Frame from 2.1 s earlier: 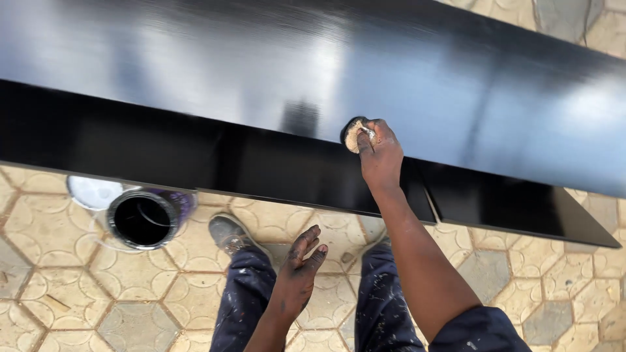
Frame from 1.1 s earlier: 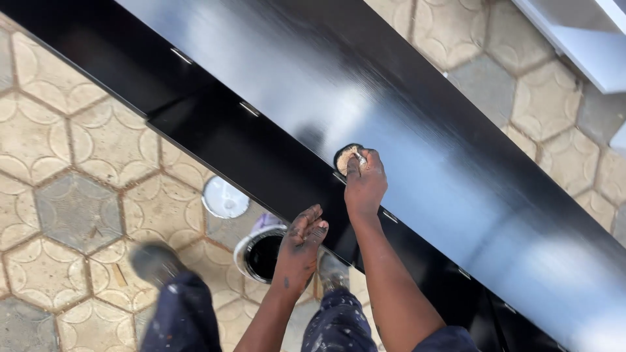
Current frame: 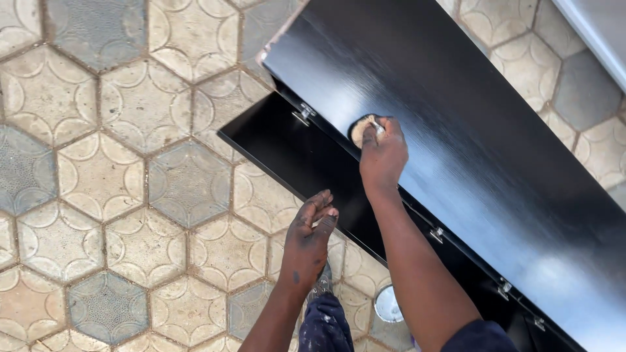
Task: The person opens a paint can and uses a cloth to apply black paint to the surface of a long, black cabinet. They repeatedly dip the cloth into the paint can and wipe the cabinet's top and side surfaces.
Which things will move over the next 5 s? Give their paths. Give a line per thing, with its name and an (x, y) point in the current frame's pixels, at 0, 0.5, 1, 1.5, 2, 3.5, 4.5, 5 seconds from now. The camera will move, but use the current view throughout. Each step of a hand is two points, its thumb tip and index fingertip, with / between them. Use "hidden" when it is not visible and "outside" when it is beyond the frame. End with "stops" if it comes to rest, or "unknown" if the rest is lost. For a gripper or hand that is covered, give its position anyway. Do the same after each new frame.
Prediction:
paint-stained beige cloth pad: (365, 131) (272, 64) (347, 256) outside outside outside outside outside
left hand: (333, 209)/(326, 192) (259, 218)/(262, 198) (335, 312)/(331, 290) outside outside outside outside outside
right hand: (370, 129)/(376, 126) (269, 57)/(280, 50) (351, 251)/(350, 241) outside outside outside outside outside

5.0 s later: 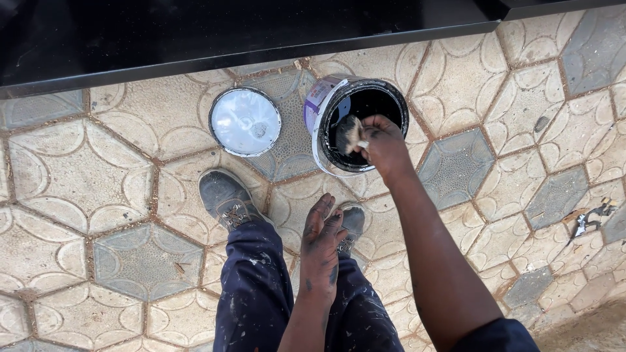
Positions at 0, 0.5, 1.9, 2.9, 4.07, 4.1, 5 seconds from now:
paint-stained beige cloth pad: (349, 135) (352, 148) (347, 142) (348, 159) (414, 155) (416, 155) outside
left hand: (338, 213)/(331, 196) (336, 212)/(330, 196) (334, 210)/(329, 200) (329, 207)/(326, 198) (336, 222)/(330, 203) (337, 221)/(331, 201) outside
right hand: (365, 134)/(356, 130) (363, 139)/(356, 140) (358, 148)/(354, 134) (368, 160)/(350, 158) (426, 144)/(429, 147) (432, 141)/(427, 142) outside

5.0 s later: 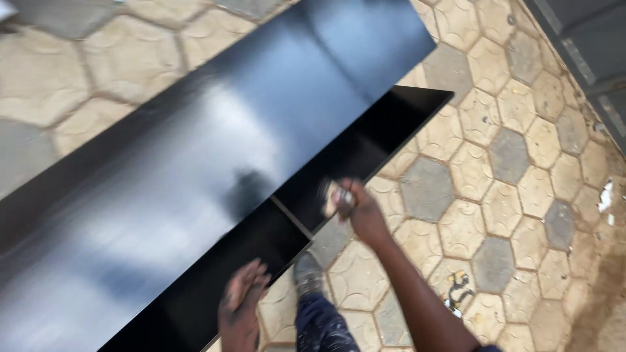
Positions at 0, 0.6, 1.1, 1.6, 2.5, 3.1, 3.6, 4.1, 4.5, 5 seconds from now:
paint-stained beige cloth pad: (333, 198) (436, 41) (419, 48) (349, 108) (119, 305) outside outside outside outside outside
left hand: (261, 281)/(255, 263) (399, 122)/(383, 108) (363, 143)/(352, 130) (300, 222)/(290, 205) outside outside outside outside outside outside
right hand: (336, 197)/(341, 190) (442, 37)/(440, 34) (424, 45)/(422, 43) (354, 104)/(354, 102) (115, 302)/(115, 290) outside outside outside outside outside

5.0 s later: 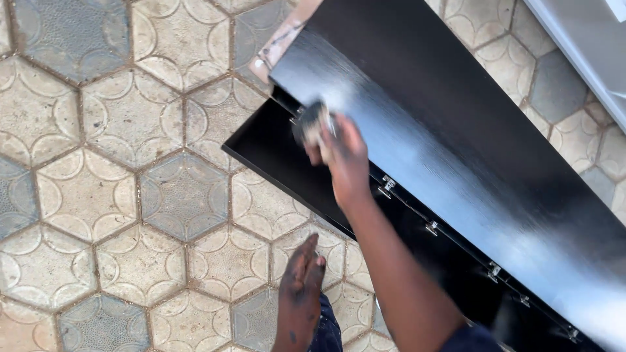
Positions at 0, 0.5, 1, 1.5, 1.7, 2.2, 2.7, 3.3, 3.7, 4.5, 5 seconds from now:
paint-stained beige cloth pad: (313, 124) outside outside (446, 332) (444, 331) (448, 350) outside outside outside outside outside
left hand: (322, 258)/(316, 235) outside/(400, 331) outside outside outside outside outside outside outside outside outside
right hand: (324, 128)/(322, 119) outside outside (447, 339)/(444, 338) (445, 337)/(443, 334) (457, 351)/(453, 348) outside outside outside outside outside

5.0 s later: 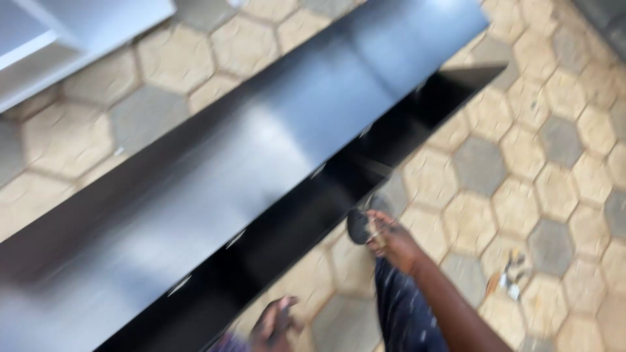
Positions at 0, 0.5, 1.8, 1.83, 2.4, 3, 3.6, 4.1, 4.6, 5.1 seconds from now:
paint-stained beige cloth pad: (362, 226) (481, 34) (409, 57) (403, 60) (291, 151) (165, 240) outside outside outside outside
left hand: (282, 298)/(295, 301) (490, 74)/(470, 73) (410, 114)/(387, 115) (407, 120)/(384, 121) (308, 235)/(289, 230) outside outside outside outside outside
right hand: (372, 219)/(365, 214) (484, 30)/(483, 30) (413, 53)/(412, 47) (408, 57)/(406, 51) (293, 147)/(292, 137) (164, 235)/(162, 223) outside outside outside outside

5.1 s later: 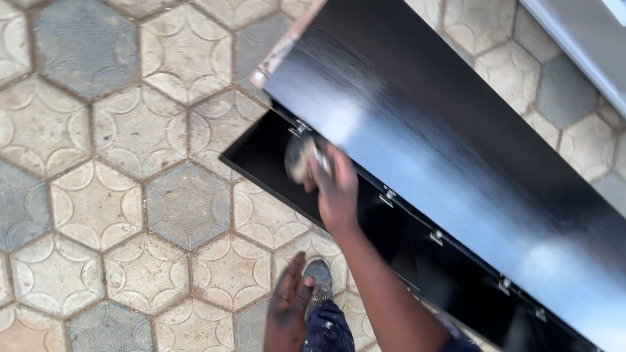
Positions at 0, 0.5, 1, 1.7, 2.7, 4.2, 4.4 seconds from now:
paint-stained beige cloth pad: (303, 158) outside outside outside outside outside outside
left hand: (314, 277)/(302, 252) outside outside outside outside outside outside
right hand: (314, 162)/(317, 147) outside outside outside/(460, 350) outside outside outside

